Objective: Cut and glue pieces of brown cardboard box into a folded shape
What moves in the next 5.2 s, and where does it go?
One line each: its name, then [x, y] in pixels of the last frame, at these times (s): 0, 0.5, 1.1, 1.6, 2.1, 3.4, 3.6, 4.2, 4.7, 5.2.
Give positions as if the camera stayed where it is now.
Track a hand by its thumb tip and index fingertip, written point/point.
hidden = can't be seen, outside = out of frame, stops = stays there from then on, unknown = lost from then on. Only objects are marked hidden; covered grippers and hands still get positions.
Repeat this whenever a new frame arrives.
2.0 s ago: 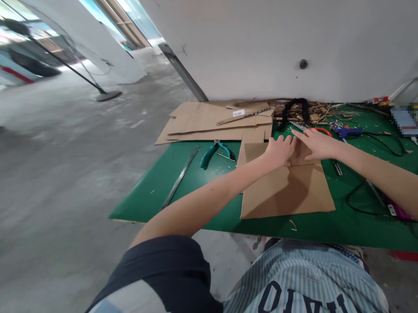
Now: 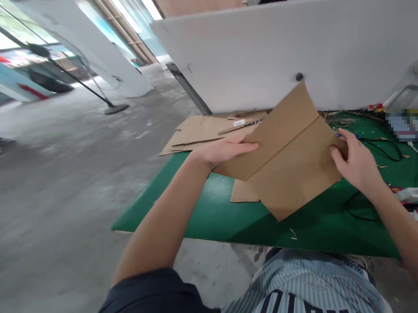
brown cardboard sheet: [287, 158] [298, 159] [301, 166] [296, 158] [276, 125] [300, 127] [300, 127] [301, 130] stops
utility knife: [332, 169] [332, 169] [332, 169] [332, 169] [332, 169] [314, 109] [309, 101] [309, 111] [309, 114] [310, 109]
left hand: [262, 146]/[268, 144] [262, 175]/[267, 164] [269, 175]/[271, 165] [259, 168]/[267, 150] [237, 97]/[235, 92] [286, 111]/[288, 99] [285, 110]/[287, 99] [286, 112]/[289, 100] [285, 110]/[286, 99] [287, 113]/[288, 101]
right hand: [333, 150]/[338, 130] [336, 115]/[339, 120] [340, 102]/[346, 125] [335, 99]/[340, 120] [335, 144]/[337, 137] [321, 123]/[312, 102] [320, 126]/[311, 102] [323, 136]/[315, 110] [317, 134]/[312, 112] [314, 116]/[327, 129]

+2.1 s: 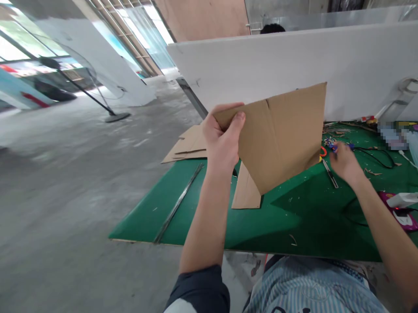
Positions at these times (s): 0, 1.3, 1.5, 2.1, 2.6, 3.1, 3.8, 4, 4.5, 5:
brown cardboard sheet: [278, 135] [298, 137] [298, 137] [299, 139] [299, 139] [299, 141] [298, 141] [299, 140] [300, 139] [303, 139]
utility knife: [330, 174] [309, 121] [305, 114] [306, 122] [305, 125] [307, 121] [307, 124] [307, 132] [308, 138] [310, 144]
left hand: [245, 113]/[244, 108] [286, 123]/[287, 113] [285, 122]/[287, 113] [286, 124]/[288, 114] [285, 122]/[286, 113] [287, 124]/[288, 114] [289, 124]/[289, 116] [288, 123]/[288, 114] [287, 122]/[288, 115] [290, 124]/[288, 115]
right hand: [330, 152]/[332, 145] [316, 133]/[308, 116] [315, 136]/[308, 116] [319, 144]/[311, 122] [313, 143]/[308, 123] [310, 127]/[322, 138] [311, 134]/[319, 141] [310, 140]/[318, 146] [309, 148]/[316, 153] [310, 155]/[316, 159]

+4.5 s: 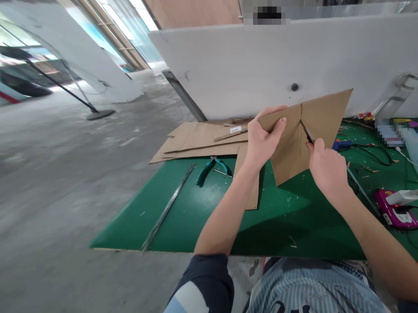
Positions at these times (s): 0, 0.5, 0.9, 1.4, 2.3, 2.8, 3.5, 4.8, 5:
utility knife: [308, 136] [309, 141] [308, 155] [306, 149] [308, 159] [305, 153] [306, 160] stops
right hand: [309, 146]/[316, 151] [310, 153]/[315, 157] [309, 166]/[314, 173] [306, 155]/[312, 161] [308, 168]/[314, 174] [305, 159]/[312, 164] [307, 167]/[313, 173] stops

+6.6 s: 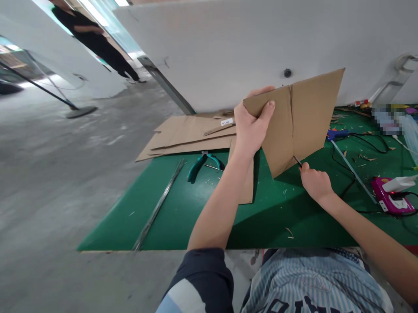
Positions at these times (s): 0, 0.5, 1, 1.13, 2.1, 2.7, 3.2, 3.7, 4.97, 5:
brown cardboard sheet: [293, 121] [293, 121] [293, 121] [292, 120] [265, 137] [232, 113] [281, 149] [293, 135] [283, 172] [284, 172]
utility knife: [299, 163] [300, 166] [300, 169] [300, 170] [299, 170] [301, 170] [307, 151] [323, 146] [298, 150] [298, 151]
left hand: [274, 105]/[271, 91] [275, 104]/[271, 92] [272, 102]/[269, 91] [272, 103]/[269, 91] [249, 99]/[245, 93] [198, 84]/[188, 73] [262, 104]/[258, 99] [284, 118]/[282, 118] [279, 154]/[284, 154] [279, 155]/[285, 154]
right hand: [303, 170]/[307, 174] [308, 175]/[308, 176] [313, 182]/[308, 179] [313, 184]/[307, 180] [311, 179]/[309, 179] [309, 177]/[312, 181] [306, 159]/[302, 161] [312, 159]/[310, 154] [307, 157]/[301, 155] [308, 157]/[302, 155]

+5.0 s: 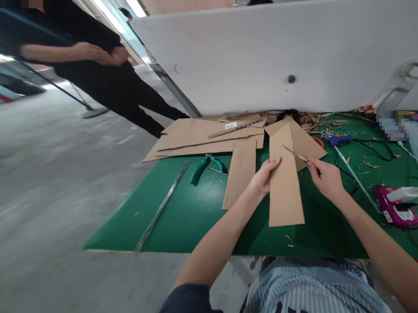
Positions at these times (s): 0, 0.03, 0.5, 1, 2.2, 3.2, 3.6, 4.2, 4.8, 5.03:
brown cardboard sheet: [285, 178] [285, 178] [285, 181] hidden [294, 193] [293, 190] [292, 193] [293, 194] [290, 190] [292, 193]
utility knife: [300, 156] [300, 157] [301, 158] [302, 158] [303, 166] [302, 163] [303, 163] [304, 161] [312, 156] [304, 161]
right hand: [309, 164]/[303, 161] [309, 164]/[304, 161] [311, 166]/[306, 163] [312, 166]/[306, 163] [308, 169]/[307, 172] [307, 166]/[312, 175] [308, 165]/[312, 174] [310, 163]/[314, 174] [316, 160]/[322, 172] [309, 164]/[316, 174]

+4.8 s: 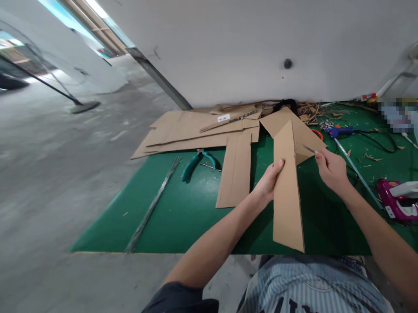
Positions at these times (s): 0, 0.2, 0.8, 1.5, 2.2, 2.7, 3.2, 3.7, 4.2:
brown cardboard sheet: [287, 188] [290, 191] [288, 193] [290, 197] [286, 197] [282, 199] [286, 203] [298, 192] [297, 186]
utility knife: [312, 150] [302, 156] [302, 157] [301, 159] [302, 156] [302, 158] [313, 143] [324, 143] [326, 142]
left hand: [283, 161]/[288, 170] [288, 162]/[295, 168] [286, 164]/[292, 167] [288, 165]/[295, 169] [285, 163]/[291, 169] [285, 162]/[289, 172] [286, 164]/[288, 175] [297, 166]/[299, 166] [298, 166]/[297, 164]
right hand: [316, 154]/[322, 167] [308, 159]/[315, 170] [307, 161]/[315, 172] [306, 162]/[314, 172] [308, 159]/[313, 169] [308, 159]/[314, 169] [316, 152]/[318, 163] [311, 155]/[309, 154] [313, 153]/[315, 158]

